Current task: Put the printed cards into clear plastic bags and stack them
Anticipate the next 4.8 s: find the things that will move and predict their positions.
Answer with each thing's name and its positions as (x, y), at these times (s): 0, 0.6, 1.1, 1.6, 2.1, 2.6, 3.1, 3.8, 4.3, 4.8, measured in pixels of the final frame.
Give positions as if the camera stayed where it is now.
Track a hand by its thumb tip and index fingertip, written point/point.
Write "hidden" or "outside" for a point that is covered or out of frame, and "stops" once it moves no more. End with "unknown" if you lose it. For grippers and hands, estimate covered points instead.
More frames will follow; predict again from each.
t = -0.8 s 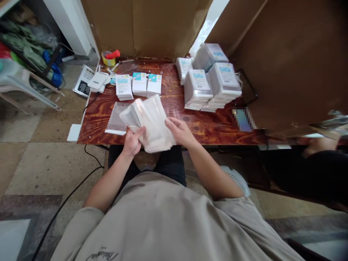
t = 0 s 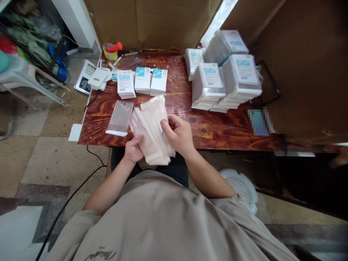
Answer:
stack of clear plastic bags: (152, 130) (142, 127) (140, 114) (138, 116) (137, 116) (132, 135) (121, 116) stops
left hand: (143, 135)/(146, 128) (140, 129)/(139, 125) (147, 122)/(139, 110) (147, 123)/(134, 111) (148, 124)/(137, 113) (132, 132)/(127, 124) (122, 116)/(113, 105) (172, 138)/(170, 128) stops
right hand: (161, 121)/(159, 122) (173, 121)/(172, 117) (156, 134)/(157, 133) (154, 133)/(161, 122) (155, 130)/(156, 127) (138, 140)/(138, 139) (169, 130)/(185, 122) (175, 120)/(175, 116) (176, 120)/(180, 119) (173, 125)/(174, 124)

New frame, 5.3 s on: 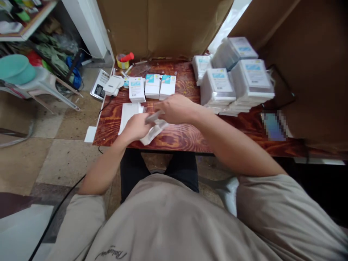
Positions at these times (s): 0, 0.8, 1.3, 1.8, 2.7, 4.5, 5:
stack of clear plastic bags: (130, 116) (133, 117) (135, 118) (135, 122) stops
stack of printed cards: (167, 86) (167, 87) (166, 89) (177, 95) (163, 125) (167, 122) (166, 122)
left hand: (153, 124)/(152, 121) (142, 117)/(120, 107) (146, 119)/(127, 108) (69, 52)/(81, 67) (163, 130)/(156, 118) (129, 122)/(124, 124) (126, 119)/(125, 120)
right hand: (159, 119)/(157, 111) (166, 81)/(173, 80) (161, 86)/(173, 76) (169, 92)/(184, 79) (175, 123)/(171, 120) (165, 134)/(165, 135) (162, 135)/(163, 132)

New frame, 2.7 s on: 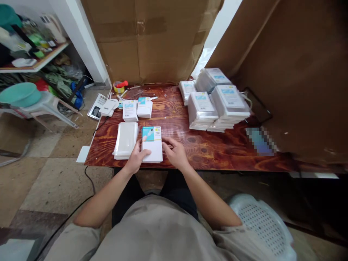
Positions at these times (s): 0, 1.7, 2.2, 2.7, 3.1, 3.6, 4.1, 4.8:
stack of printed cards: (152, 144) (152, 143) (151, 142) (154, 141) (156, 139) (162, 137) (162, 137) (162, 141)
clear plastic bag: hidden hidden hidden hidden (117, 129) (121, 128) (120, 131) (129, 130)
left hand: (152, 149)/(146, 137) (122, 142)/(117, 143) (118, 139)/(118, 139) (122, 138)/(117, 139) (114, 135)/(116, 137) (121, 134)/(118, 132) (117, 130)/(115, 131) (127, 131)/(128, 133)
right hand: (163, 142)/(159, 139) (156, 153)/(156, 153) (153, 154)/(153, 150) unknown

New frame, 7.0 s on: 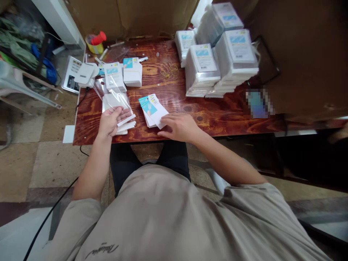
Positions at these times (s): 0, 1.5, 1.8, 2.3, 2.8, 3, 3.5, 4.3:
clear plastic bag: (114, 102) (104, 107) (107, 102) (133, 115) (131, 111) (160, 109) (186, 112) (173, 108)
printed card: (157, 111) (141, 121) (141, 120) (132, 113) (128, 107) (158, 104) (186, 109) (172, 106)
left hand: (122, 107)/(123, 109) (123, 108)/(126, 112) (127, 112)/(130, 113) (140, 118)/(140, 113) (131, 110)/(130, 112) (144, 111)/(141, 110) (119, 113)/(101, 108) (102, 112)/(102, 115)
right hand: (160, 130)/(162, 126) (154, 129)/(145, 127) (152, 131)/(141, 127) (145, 128)/(146, 108) (158, 118)/(160, 112) (170, 113)/(170, 109) (184, 114)/(192, 107) (158, 124)/(157, 125)

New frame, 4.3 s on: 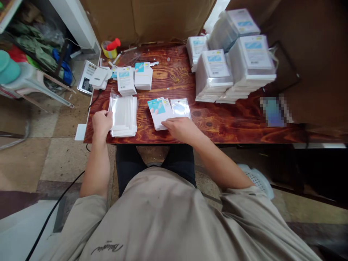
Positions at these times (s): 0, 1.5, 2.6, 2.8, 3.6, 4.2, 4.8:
clear plastic bag: (115, 110) (120, 104) (139, 115) (139, 116) (181, 114) stops
printed card: (166, 113) (166, 107) (145, 118) (142, 117) (181, 112) stops
left hand: (112, 114)/(112, 116) (126, 104)/(125, 108) (148, 115)/(143, 109) (152, 118)/(148, 112) (121, 115)/(115, 116) (111, 109)/(113, 111) (116, 109)/(117, 110)
right hand: (166, 128)/(164, 128) (172, 116)/(168, 117) (160, 122)/(164, 125) (158, 127)/(164, 119) (156, 127)/(158, 118) (155, 129)/(157, 130) (145, 126)/(149, 124)

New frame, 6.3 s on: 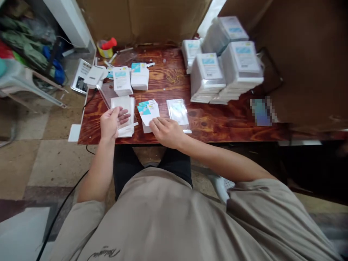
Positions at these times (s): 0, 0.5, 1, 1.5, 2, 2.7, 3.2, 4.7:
clear plastic bag: (113, 103) (114, 106) (117, 107) (114, 107) (116, 111) (177, 109) (179, 114) (179, 114)
printed card: hidden hidden (153, 112) (151, 128) (148, 122) (177, 107) (179, 112) (179, 112)
clear plastic bag: hidden hidden hidden hidden hidden hidden (113, 112) (105, 99)
left hand: (119, 106)/(122, 109) (120, 108)/(122, 112) (121, 107)/(121, 111) (124, 104)/(124, 109) (132, 113)/(131, 114) (128, 115)/(118, 111) (112, 113)/(111, 119) (115, 102)/(114, 106)
right hand: (154, 128)/(151, 125) (154, 135)/(155, 135) (159, 123)/(159, 125) (166, 125)/(167, 129) (159, 125)/(163, 129) (179, 113)/(182, 109) (152, 135)/(154, 130) (154, 124)/(157, 128)

